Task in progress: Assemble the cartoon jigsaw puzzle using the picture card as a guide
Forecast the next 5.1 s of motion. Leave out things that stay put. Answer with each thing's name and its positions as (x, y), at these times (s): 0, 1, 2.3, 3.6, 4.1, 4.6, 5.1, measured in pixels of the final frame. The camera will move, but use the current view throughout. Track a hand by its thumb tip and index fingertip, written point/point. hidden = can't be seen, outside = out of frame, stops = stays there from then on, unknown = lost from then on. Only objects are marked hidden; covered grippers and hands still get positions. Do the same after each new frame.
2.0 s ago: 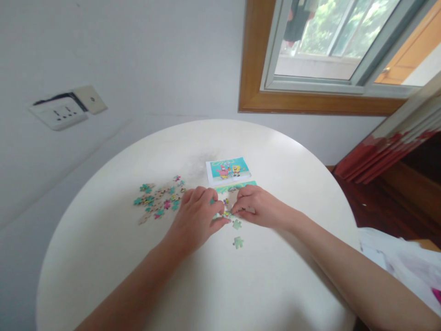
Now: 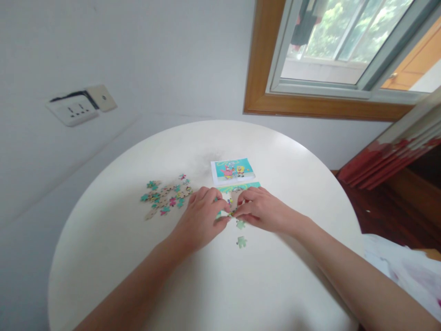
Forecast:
yellow patterned puzzle piece: (232, 213) (230, 200) (230, 202) (229, 207) (230, 213) stops
left hand: (224, 217)/(227, 213) (223, 206)/(225, 201) (225, 204)/(227, 203) (223, 207)/(223, 208) (221, 209)/(222, 210) stops
right hand: (240, 218)/(233, 219) (236, 202)/(232, 200) (237, 204)/(233, 203) (239, 206)/(230, 207) (242, 216)/(235, 218) stops

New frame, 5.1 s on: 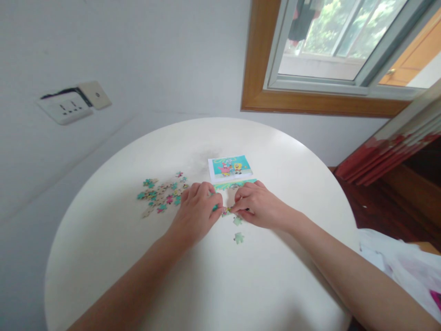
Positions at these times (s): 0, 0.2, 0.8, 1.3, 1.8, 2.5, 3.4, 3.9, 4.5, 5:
left hand: (220, 208)/(219, 208) (221, 207)/(220, 207) (220, 215)/(223, 208) (220, 215)/(221, 206) (220, 214)/(221, 207) (218, 206)/(221, 204) (219, 208)/(222, 205) (221, 211)/(224, 209) (218, 205)/(223, 201) (217, 203)/(223, 200)
right hand: (239, 213)/(232, 216) (239, 212)/(231, 216) (239, 212)/(232, 216) (239, 213)/(231, 215) (239, 212)/(231, 216) (239, 213)/(232, 216) (244, 222)/(240, 222) (244, 226)/(237, 224) (242, 225)/(236, 222) (245, 238)/(241, 243)

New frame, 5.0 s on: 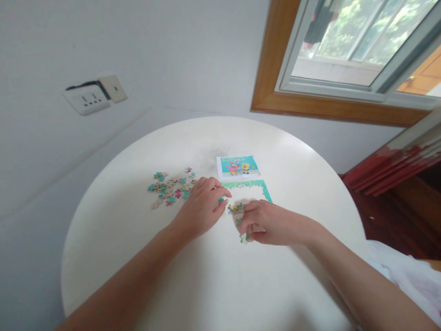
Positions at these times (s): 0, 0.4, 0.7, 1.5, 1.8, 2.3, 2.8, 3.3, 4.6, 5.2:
pale green puzzle piece: (244, 238) (244, 239) (245, 202) (235, 200) (234, 202) (236, 198) (235, 196) (228, 197) (232, 207) (233, 207)
left hand: (224, 200)/(230, 197) (225, 200)/(230, 198) (226, 202)/(232, 201) (231, 212)/(232, 207) (231, 212)/(232, 206) (224, 208)/(230, 203) (229, 204)/(235, 196) (223, 197)/(227, 192) (229, 204)/(229, 204) (228, 199)/(227, 199)
right hand: (250, 237)/(246, 241) (249, 238)/(244, 243) (245, 206)/(245, 205) (241, 199)/(230, 200) (240, 199)/(231, 204) (240, 198)/(232, 197) (234, 200)/(240, 197) (236, 213)/(232, 207) (238, 211)/(238, 208) (239, 211)/(238, 207)

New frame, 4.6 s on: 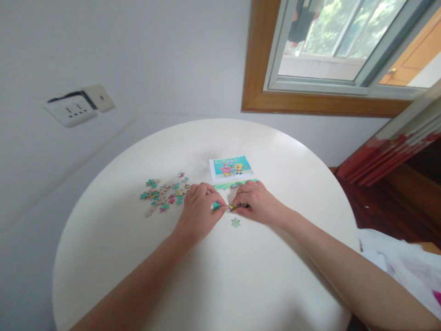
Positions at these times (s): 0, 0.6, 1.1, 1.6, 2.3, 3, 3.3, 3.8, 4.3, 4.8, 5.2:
left hand: (223, 206)/(223, 205) (221, 201)/(222, 201) (210, 196)/(217, 192) (210, 196)/(217, 192) (211, 217)/(211, 214) (212, 217)/(211, 214) (210, 215)/(211, 214) (209, 211)/(210, 213) (220, 209)/(209, 211) (226, 207)/(232, 200) (231, 208)/(237, 206)
right hand: (233, 212)/(233, 209) (234, 212)/(233, 208) (240, 204)/(227, 204) (235, 211)/(225, 210) (231, 212)/(228, 210) (229, 214)/(226, 210) (230, 216)/(224, 210) (230, 216)/(222, 216) (258, 197)/(243, 207) (263, 197)/(251, 208) (264, 195)/(250, 203)

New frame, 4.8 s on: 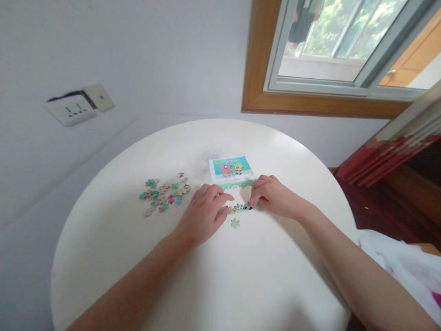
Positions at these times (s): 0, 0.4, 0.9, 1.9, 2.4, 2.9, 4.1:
light green puzzle piece: (235, 222) (235, 222) (236, 223) (256, 199) (251, 202) (256, 194) (260, 202)
left hand: (226, 207)/(232, 201) (231, 209)/(237, 206) (228, 208)/(235, 209) (230, 210)/(242, 205) (233, 214)/(249, 209) (234, 215)/(249, 209) (249, 223)/(260, 210)
right hand: (263, 198)/(251, 209) (264, 195)/(250, 204) (236, 229)/(238, 219) (264, 197)/(256, 201) (257, 202)/(252, 204) (257, 195)/(256, 201) (264, 207)/(263, 205)

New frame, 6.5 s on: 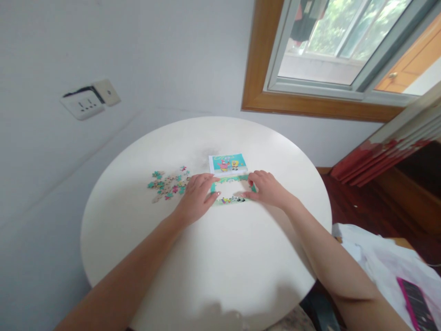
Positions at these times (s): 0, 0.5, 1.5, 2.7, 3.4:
left hand: (217, 192)/(219, 181) (213, 187)/(215, 178) (215, 207)/(213, 177) stops
right hand: (242, 194)/(250, 187) (239, 194)/(249, 186) (260, 199)/(258, 188) stops

